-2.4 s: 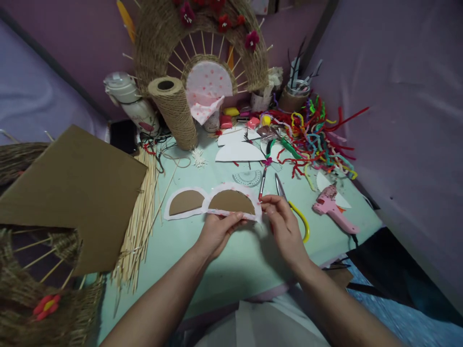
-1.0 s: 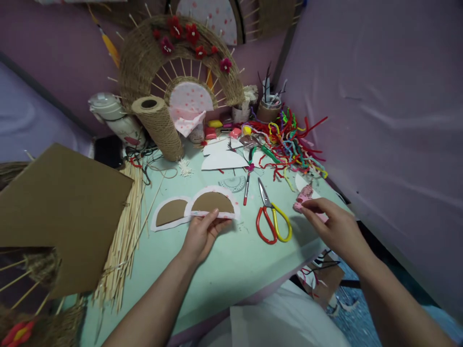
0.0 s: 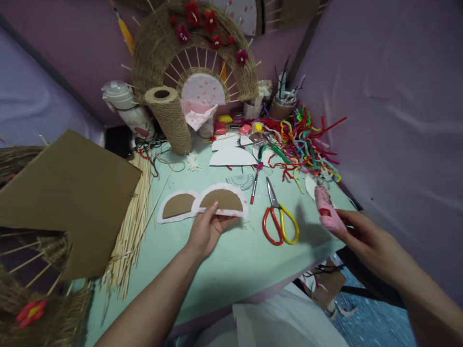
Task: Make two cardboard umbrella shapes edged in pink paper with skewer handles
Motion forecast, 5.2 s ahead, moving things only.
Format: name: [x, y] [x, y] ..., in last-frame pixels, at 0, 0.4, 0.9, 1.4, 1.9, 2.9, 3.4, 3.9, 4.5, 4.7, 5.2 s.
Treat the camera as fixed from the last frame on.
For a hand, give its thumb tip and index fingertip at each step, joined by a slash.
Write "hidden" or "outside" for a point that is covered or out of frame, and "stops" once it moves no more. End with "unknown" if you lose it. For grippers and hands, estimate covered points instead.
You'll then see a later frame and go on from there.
cardboard semicircle edged in pink paper: [221, 200] [216, 199] [215, 202] [216, 202] [216, 202] [214, 201] [213, 201] [212, 200] [209, 194] [212, 195] [226, 204]
pink hot glue gun: [327, 211] [273, 220] [267, 224] [267, 222] [268, 223] [268, 226] [268, 227] [266, 228] [294, 213] [317, 205] [313, 209]
left hand: [219, 201]/[224, 199] [218, 201]/[223, 198] [217, 205]/[223, 201] [218, 206]/[222, 201] [218, 206]/[222, 202] [216, 205]/[218, 200] [215, 205]/[218, 200] [214, 204]/[217, 200] [207, 197]/[209, 191] [208, 198]/[211, 191] [218, 205]/[224, 200]
right hand: [329, 226]/[324, 217] [265, 231]/[255, 222] [259, 230]/[253, 220] [259, 229]/[253, 219] [260, 229]/[252, 222] [261, 231]/[253, 221] [262, 233]/[256, 225] [260, 234]/[252, 225] [291, 220]/[292, 221] [311, 212]/[317, 210] [258, 195]/[248, 198]

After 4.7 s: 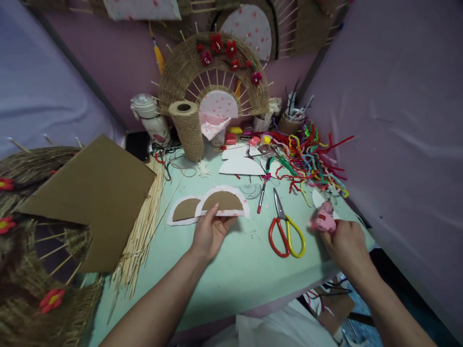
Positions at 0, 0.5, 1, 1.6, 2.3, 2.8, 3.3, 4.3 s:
cardboard semicircle edged in pink paper: [223, 200] [236, 211] [229, 203] stops
left hand: [219, 203]/[222, 197] [228, 211]/[234, 207] [226, 206]/[230, 201] [224, 205]/[224, 197] [222, 204]/[222, 197] [225, 206]/[226, 198] [229, 208]/[232, 202] [229, 208]/[229, 199]
right hand: [318, 225]/[324, 224] [268, 203]/[258, 206] [249, 198]/[245, 207] [253, 199]/[243, 209] [253, 201]/[241, 213] [251, 201]/[242, 209] [254, 199]/[243, 207] [246, 205]/[242, 215]

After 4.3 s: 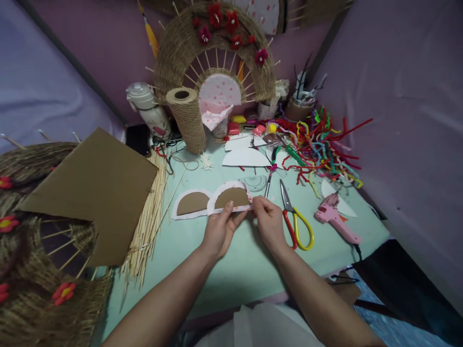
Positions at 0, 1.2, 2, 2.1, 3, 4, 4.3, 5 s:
cardboard semicircle edged in pink paper: [231, 198] [221, 196] [222, 200] [222, 201] [224, 205] [231, 206] [235, 204] [243, 207]
scissors with red and yellow handles: [289, 209] [294, 217] [280, 215] [279, 215] [283, 222] [296, 218] [285, 204] [285, 202]
left hand: [234, 201]/[233, 192] [221, 196]/[216, 184] [221, 193]/[220, 198] [221, 193]/[221, 198] [230, 199]/[228, 199] [233, 203]/[229, 198] [240, 211]/[231, 191] [245, 215]/[233, 189]
right hand: [251, 198]/[247, 208] [294, 234]/[301, 225] [279, 229]/[287, 217] [278, 229]/[286, 217] [284, 237]/[290, 224] [290, 228]/[295, 229] [287, 222]/[294, 212] [267, 222]/[266, 222]

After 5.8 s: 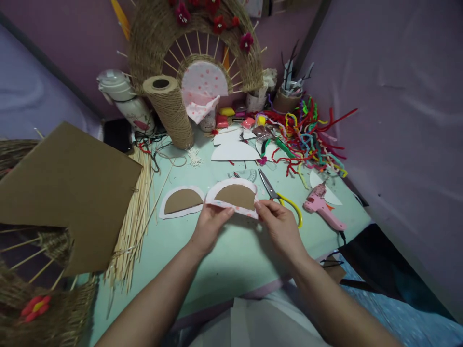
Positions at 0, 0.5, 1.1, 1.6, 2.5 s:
cardboard semicircle edged in pink paper: [234, 197] [230, 202] [228, 206] [234, 206] [232, 204]
pink hot glue gun: [320, 205] [320, 205] [320, 205] [320, 205] [316, 194]
left hand: [233, 207]/[226, 186] [233, 205]/[235, 199] [237, 208]/[235, 200] [240, 210]/[240, 203] [238, 208]/[235, 202]

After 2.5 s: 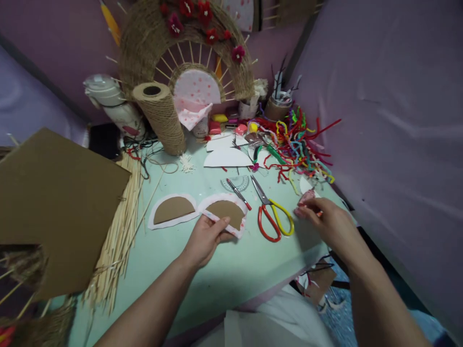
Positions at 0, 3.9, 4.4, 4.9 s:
cardboard semicircle edged in pink paper: [225, 213] [211, 207] stops
pink hot glue gun: [307, 201] [256, 224] stops
left hand: [231, 217]/[229, 211] [215, 212]/[217, 200] [216, 211]/[218, 203] [218, 212]/[220, 202]
right hand: [299, 208]/[299, 208] [250, 233]/[244, 223] unknown

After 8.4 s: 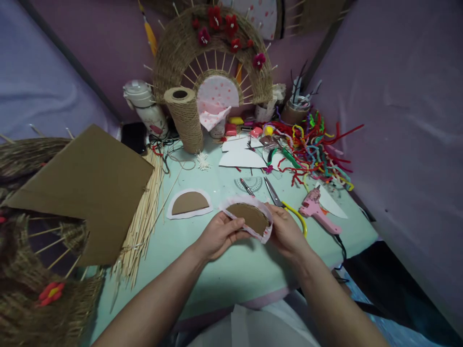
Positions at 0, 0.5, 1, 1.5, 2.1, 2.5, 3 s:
cardboard semicircle edged in pink paper: [248, 217] [244, 214] [243, 212] [250, 219] [249, 225] [248, 222] [254, 233]
left hand: [246, 220]/[251, 215] [245, 215]/[249, 211] [244, 211]/[244, 206] [251, 221]/[256, 216] [252, 223]/[255, 218] [251, 221]/[254, 215] [259, 232]/[259, 231]
right hand: [262, 203]/[249, 211] [258, 208]/[257, 224] [263, 208]/[259, 224] [262, 200]/[257, 217] [259, 209]/[253, 215] [257, 214]/[259, 226] [256, 214]/[262, 228]

